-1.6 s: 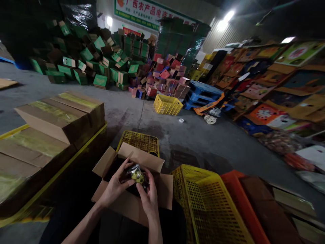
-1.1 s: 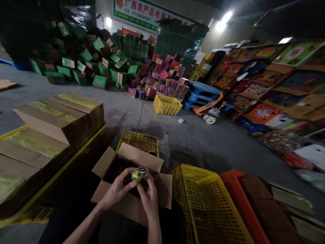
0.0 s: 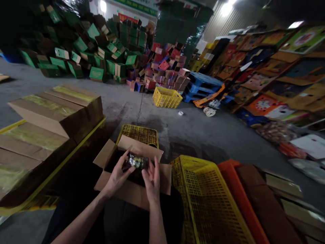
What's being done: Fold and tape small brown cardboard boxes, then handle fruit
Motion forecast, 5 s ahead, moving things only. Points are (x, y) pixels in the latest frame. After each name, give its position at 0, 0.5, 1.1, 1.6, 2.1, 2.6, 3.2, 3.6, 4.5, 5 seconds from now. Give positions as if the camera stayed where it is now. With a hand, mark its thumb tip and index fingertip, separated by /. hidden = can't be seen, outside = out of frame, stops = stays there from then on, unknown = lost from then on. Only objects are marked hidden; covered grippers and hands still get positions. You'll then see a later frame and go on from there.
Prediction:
plastic-wrapped green fruit: hidden hidden (153, 171) (135, 159) (139, 164) (138, 163) (139, 164) (139, 164) (135, 161) (138, 163)
left hand: (133, 167)/(129, 150) (132, 166)/(129, 152) (138, 175)/(143, 161) (132, 163)/(135, 154) (132, 162)/(137, 159) (131, 160)/(135, 162) (131, 161)/(132, 166) (131, 161)/(134, 158) (131, 163)/(131, 157) (134, 166)/(127, 148)
right hand: (148, 170)/(155, 158) (143, 174)/(142, 174) (153, 173)/(157, 163) (145, 164)/(146, 155) (149, 164)/(147, 163) (148, 164)/(148, 163) (149, 163)/(148, 162) (147, 164)/(148, 161) (147, 162)/(146, 156) (146, 164)/(147, 163)

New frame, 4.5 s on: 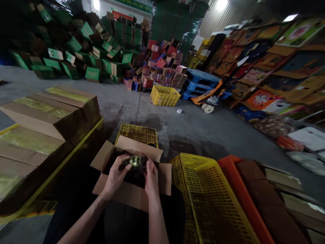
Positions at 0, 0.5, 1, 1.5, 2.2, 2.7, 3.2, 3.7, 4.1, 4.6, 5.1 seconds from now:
plastic-wrapped green fruit: (135, 161) (138, 163) (136, 161) (133, 161) (139, 164) (137, 166) (140, 166) (136, 163) (139, 162) (135, 162) (138, 160)
left hand: (130, 164)/(130, 157) (133, 167)/(125, 148) (134, 167)/(126, 148) (134, 168)/(132, 154) (136, 173)/(136, 160) (135, 171)/(135, 162) (134, 168)/(134, 163) (130, 163)/(129, 164) (133, 167)/(132, 152) (130, 165)/(128, 161) (133, 165)/(135, 158)
right hand: (147, 162)/(145, 156) (146, 164)/(147, 163) (142, 164)/(145, 157) (141, 165)/(141, 157) (146, 163)/(149, 157) (145, 164)/(145, 161) (148, 162)/(149, 162) (145, 163)/(145, 157) (144, 165)/(146, 160) (138, 169)/(146, 154) (140, 167)/(144, 160)

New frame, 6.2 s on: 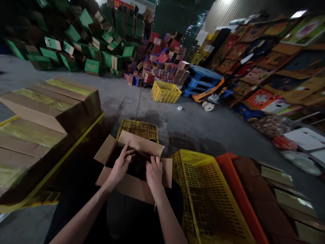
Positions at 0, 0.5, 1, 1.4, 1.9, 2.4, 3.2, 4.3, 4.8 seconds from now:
left hand: (130, 155)/(128, 143) (132, 156)/(131, 144) (141, 168)/(142, 159) (142, 169)/(141, 158) (136, 159)/(137, 160) (138, 163)/(135, 148) (139, 164)/(139, 154) (136, 159)/(135, 149) (137, 161)/(138, 152)
right hand: (151, 163)/(146, 162) (148, 163)/(143, 162) (151, 162)/(151, 158) (153, 161)/(152, 155) (153, 161)/(152, 156) (152, 163)/(153, 156) (155, 162)/(153, 159) (148, 162)/(152, 154) (148, 165)/(151, 157)

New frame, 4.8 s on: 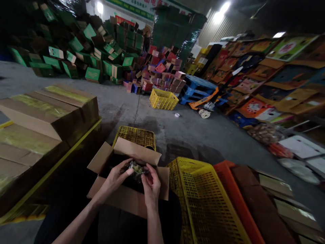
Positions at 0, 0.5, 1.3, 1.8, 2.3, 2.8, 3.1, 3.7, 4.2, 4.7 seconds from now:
left hand: (132, 169)/(134, 159) (128, 166)/(130, 166) (130, 166)/(130, 156) (129, 172)/(127, 153) (124, 167)/(121, 149) (122, 167)/(120, 149) (123, 166)/(121, 149) (131, 172)/(135, 163) (131, 169)/(133, 164) (129, 167)/(131, 164)
right hand: (143, 174)/(147, 164) (143, 171)/(143, 164) (147, 173)/(144, 169) (142, 172)/(148, 161) (143, 175)/(141, 177) (131, 174)/(127, 173) (138, 176)/(135, 163) (143, 169)/(145, 160) (147, 168)/(145, 167) (148, 168)/(146, 166)

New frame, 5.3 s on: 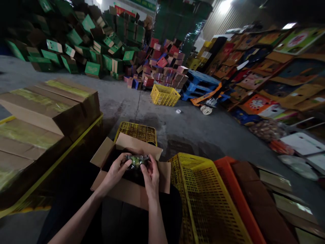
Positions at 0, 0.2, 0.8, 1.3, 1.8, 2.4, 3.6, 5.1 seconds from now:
left hand: (130, 160)/(132, 155) (132, 162)/(133, 154) (133, 162)/(133, 156) (132, 161)/(133, 156) (132, 161)/(133, 156) (132, 160)/(133, 154) (122, 155)/(123, 145) (130, 160)/(132, 159)
right hand: (144, 165)/(150, 155) (144, 165)/(151, 155) (144, 166)/(151, 155) (143, 165)/(150, 155) (143, 166)/(150, 154) (140, 166)/(145, 155) (136, 163)/(135, 156) (144, 164)/(142, 161)

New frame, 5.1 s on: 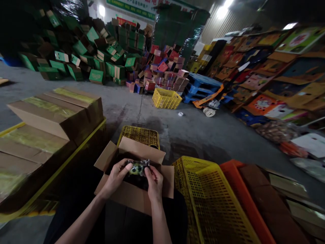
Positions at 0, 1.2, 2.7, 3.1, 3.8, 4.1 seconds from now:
plastic-wrapped green fruit: (137, 168) (140, 165) (153, 176) (153, 176) hidden hidden
left hand: (132, 164)/(135, 163) (132, 163)/(132, 161) (128, 162)/(128, 154) (129, 165)/(129, 157) (139, 164)/(140, 160) (138, 164)/(140, 161)
right hand: (147, 168)/(144, 165) (150, 169)/(149, 167) (128, 173)/(130, 176) (131, 175)/(130, 168) (150, 167)/(149, 163) (156, 166)/(154, 164)

